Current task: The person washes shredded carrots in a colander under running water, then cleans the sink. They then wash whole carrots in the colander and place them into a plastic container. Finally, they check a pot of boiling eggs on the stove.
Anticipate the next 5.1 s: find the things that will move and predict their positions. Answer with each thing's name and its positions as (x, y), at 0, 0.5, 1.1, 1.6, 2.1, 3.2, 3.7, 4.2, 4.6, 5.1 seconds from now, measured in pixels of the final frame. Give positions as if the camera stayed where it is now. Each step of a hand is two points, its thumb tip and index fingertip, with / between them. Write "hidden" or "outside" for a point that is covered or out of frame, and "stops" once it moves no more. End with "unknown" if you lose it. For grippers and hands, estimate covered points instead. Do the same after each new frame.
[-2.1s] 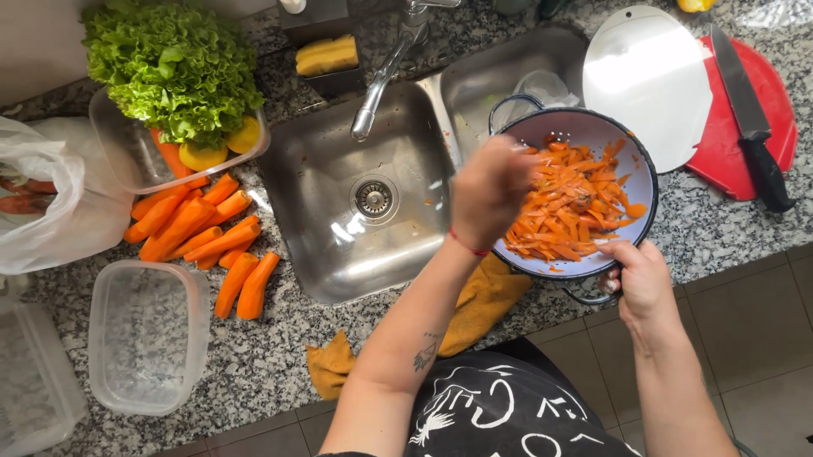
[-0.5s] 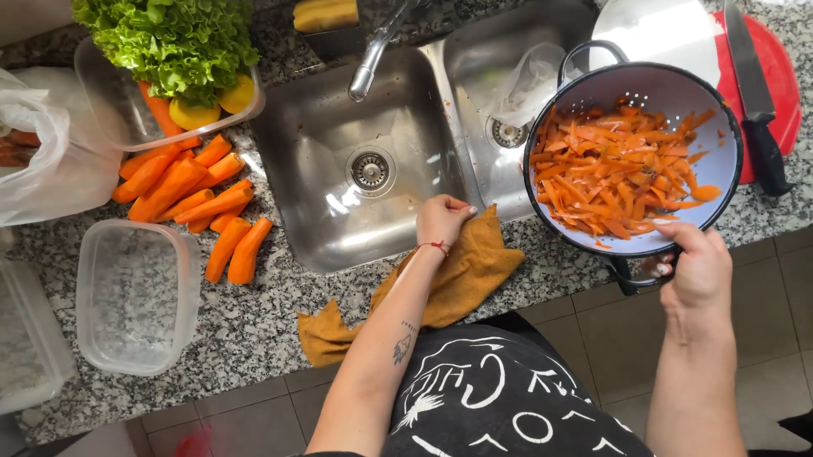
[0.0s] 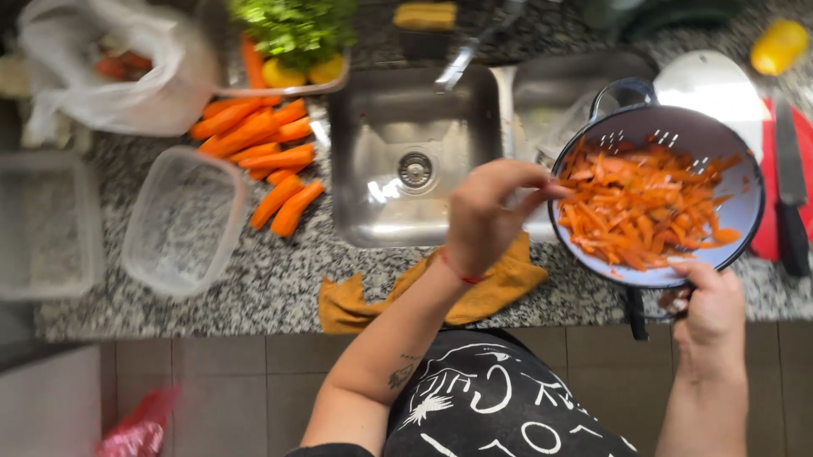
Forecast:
blue enamel colander: (658, 197) (475, 221) (157, 55) outside outside outside outside outside outside outside
pile of carrot peels: (639, 207) (455, 234) (74, 74) outside outside outside stops
white plastic bag of scraps: (117, 66) (117, 66) (54, 51) outside outside outside outside (10, 64) (5, 60) (22, 78)
left hand: (565, 201)/(549, 185) (294, 166)/(302, 162) outside outside outside outside outside outside outside outside
right hand: (675, 265)/(681, 273) (517, 264)/(531, 263) (206, 122)/(222, 124) (45, 0)/outside (21, 8)/outside outside outside (38, 54)/(84, 60) (29, 24)/(47, 8) outside

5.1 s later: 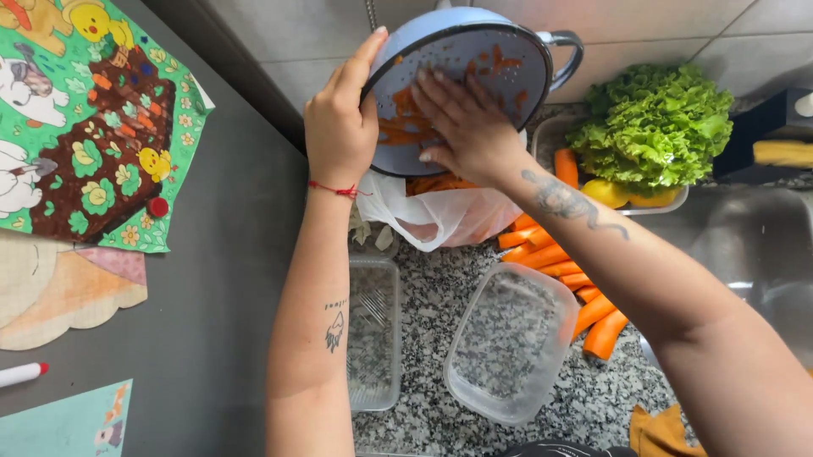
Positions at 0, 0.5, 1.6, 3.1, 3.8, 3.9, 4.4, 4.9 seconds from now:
blue enamel colander: (455, 91) (451, 105) (470, 97) (467, 96) (450, 85) (451, 81) (460, 80) (448, 100)
left hand: (362, 90)/(381, 40) (363, 92)/(389, 42) (379, 92)/(395, 58) (363, 110)/(407, 59) (364, 55)/(370, 19) (370, 45)/(367, 17) (370, 51)/(373, 18) (382, 71)/(380, 36)
right hand: (417, 154)/(412, 92) (427, 150)/(423, 80) (415, 156)/(417, 101) (438, 186)/(432, 150) (458, 123)/(447, 84) (460, 116)/(435, 60) (405, 169)/(381, 124) (466, 112)/(459, 57)

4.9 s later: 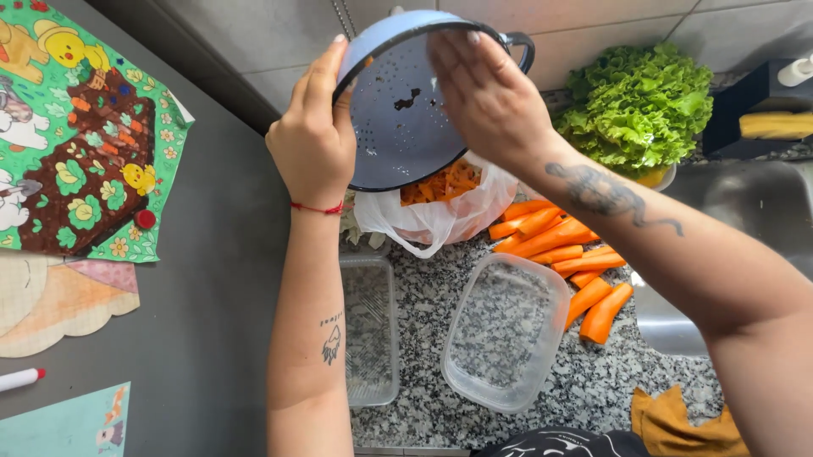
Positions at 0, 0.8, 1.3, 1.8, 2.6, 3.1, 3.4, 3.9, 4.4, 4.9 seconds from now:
blue enamel colander: (413, 99) (397, 80) (362, 82) (507, 120) (730, 252) (689, 250) (718, 258) stops
white plastic bag of scraps: (434, 206) (429, 185) (426, 168) stops
left hand: (343, 75)/(337, 42) (278, 82)/(267, 43) (217, 32)/(207, 12) (412, 165)/(408, 147) (691, 288)/(658, 258) (660, 278)/(625, 261) (704, 299)/(648, 271) (742, 323)/(728, 308) (760, 338)/(752, 326) (763, 430)/(772, 422)
right hand: (436, 108)/(423, 54) (439, 204)/(444, 208) (464, 211)/(448, 194) (761, 277)/(677, 259) outside outside outside (722, 190)/(701, 199) (734, 212)/(728, 195) outside

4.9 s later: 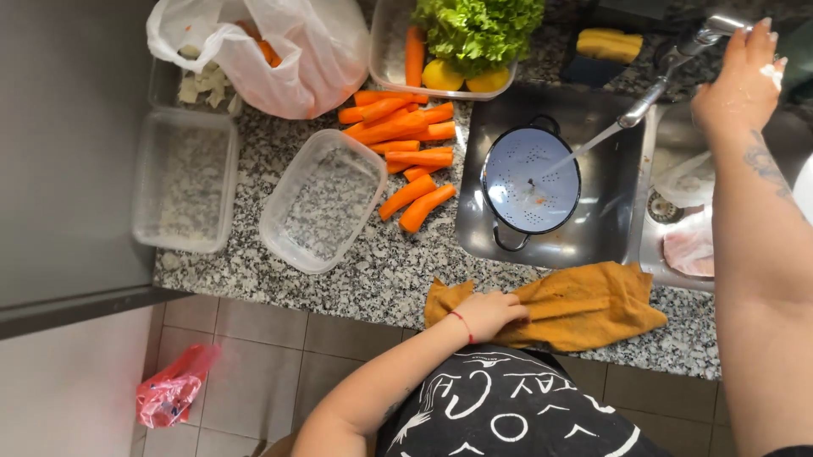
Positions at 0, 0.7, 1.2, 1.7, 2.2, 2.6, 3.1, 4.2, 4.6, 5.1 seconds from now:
blue enamel colander: (531, 180) (532, 179) (555, 181) (552, 183) (541, 182) stops
pair of peeled carrots: (417, 202) (429, 194) (440, 209) (463, 204) (502, 202) (578, 167) (547, 175) hidden hidden hidden
bunch of peeled carrots: (400, 129) (400, 129) (400, 129) (400, 129) (400, 129) (400, 129) (400, 129) (401, 119) (390, 111) (405, 117)
left hand: (511, 326)/(524, 322) (428, 217)/(422, 179) (441, 230)/(431, 186) (473, 229)/(460, 188) (512, 230)/(501, 194) (574, 189)/(575, 161) (448, 157)/(450, 148) (401, 135)/(401, 136) (500, 163)/(509, 149) (380, 131)/(384, 102)
right hand: (701, 87)/(743, 31) (553, 222)/(566, 213) (584, 222)/(592, 217) (581, 223)/(593, 215) (697, 98)/(719, 76) (694, 21)/(715, 14) (706, 55)/(743, 15) (443, 155)/(442, 126) (556, 198)/(569, 175) (445, 129)/(433, 112)

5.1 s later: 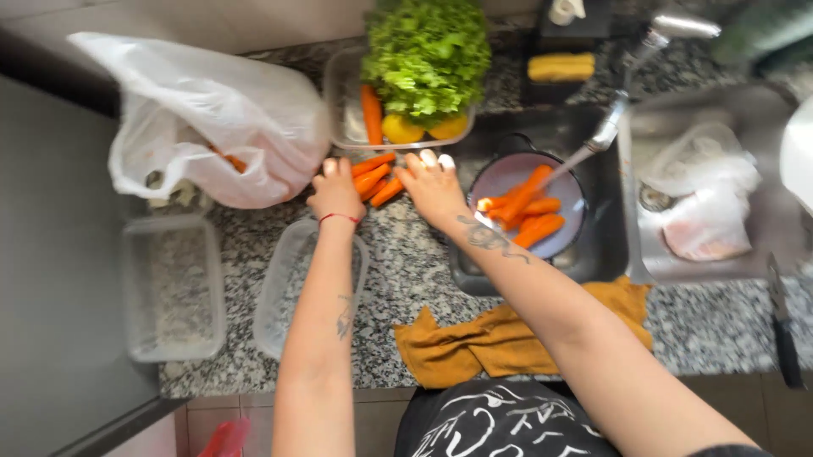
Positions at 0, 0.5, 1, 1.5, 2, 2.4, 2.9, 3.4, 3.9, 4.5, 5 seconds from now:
bunch of peeled carrots: (373, 178) (534, 193) (523, 205) (523, 205) (523, 205) (523, 205) (523, 205) (529, 207) (530, 197) (522, 208) (522, 208)
single whole carrot: (371, 114) (371, 114) (371, 114) (371, 114) (371, 106) (363, 99) (498, 201) (522, 186) hidden hidden hidden
chrome faucet handle: (683, 27) (683, 27) (662, 19) (659, 21) (681, 22) (681, 22) (681, 22) (681, 22) (681, 22) (676, 24) (670, 30)
left hand: (352, 197)/(349, 168) (537, 221)/(539, 183) (557, 175)/(555, 172) (540, 219)/(548, 176) (385, 121)/(368, 114) (378, 107)/(358, 115) (504, 215)/(484, 207) (520, 169)/(503, 177) (544, 198)/(540, 168) (524, 215)/(531, 197) (550, 286)/(568, 283)
right hand: (415, 182)/(399, 170) (603, 183)/(601, 167) (637, 20)/(659, 12) (638, 23)/(661, 16) (624, 127)/(624, 129) (554, 131)/(549, 152) (529, 196)/(534, 181) (548, 131)/(542, 168) (558, 179)/(560, 167) (677, 75)/(691, 22) (636, 265)/(619, 248)

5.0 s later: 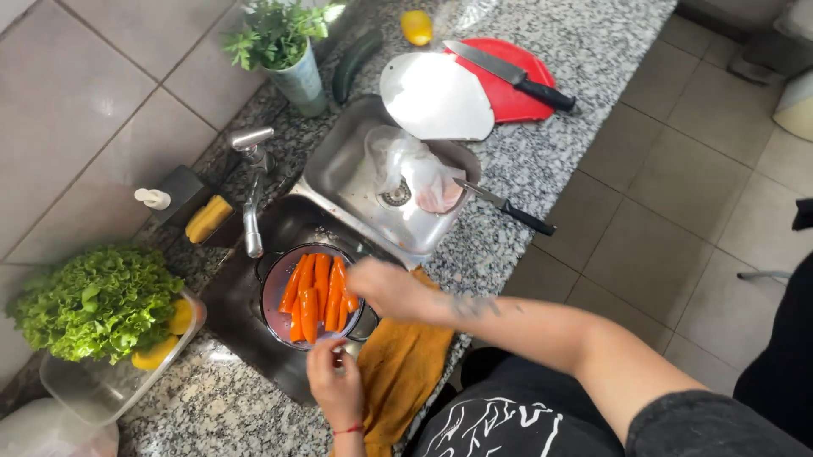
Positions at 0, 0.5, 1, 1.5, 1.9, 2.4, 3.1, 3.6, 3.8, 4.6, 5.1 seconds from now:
mustard yellow cloth: (404, 362) (404, 362) (381, 377) (275, 362) (318, 420) (411, 426) (564, 328) (449, 328) (380, 440) outside (186, 455)
left hand: (343, 356)/(348, 343) (395, 455)/(387, 418) outside outside outside outside (399, 305)/(395, 284) outside outside outside outside
right hand: (368, 288)/(345, 292) (392, 366)/(387, 321) (439, 411)/(418, 376) (392, 319)/(372, 309) (411, 340)/(390, 352) outside/(425, 442) (567, 342)/(576, 315) (430, 354)/(403, 364) outside outside outside

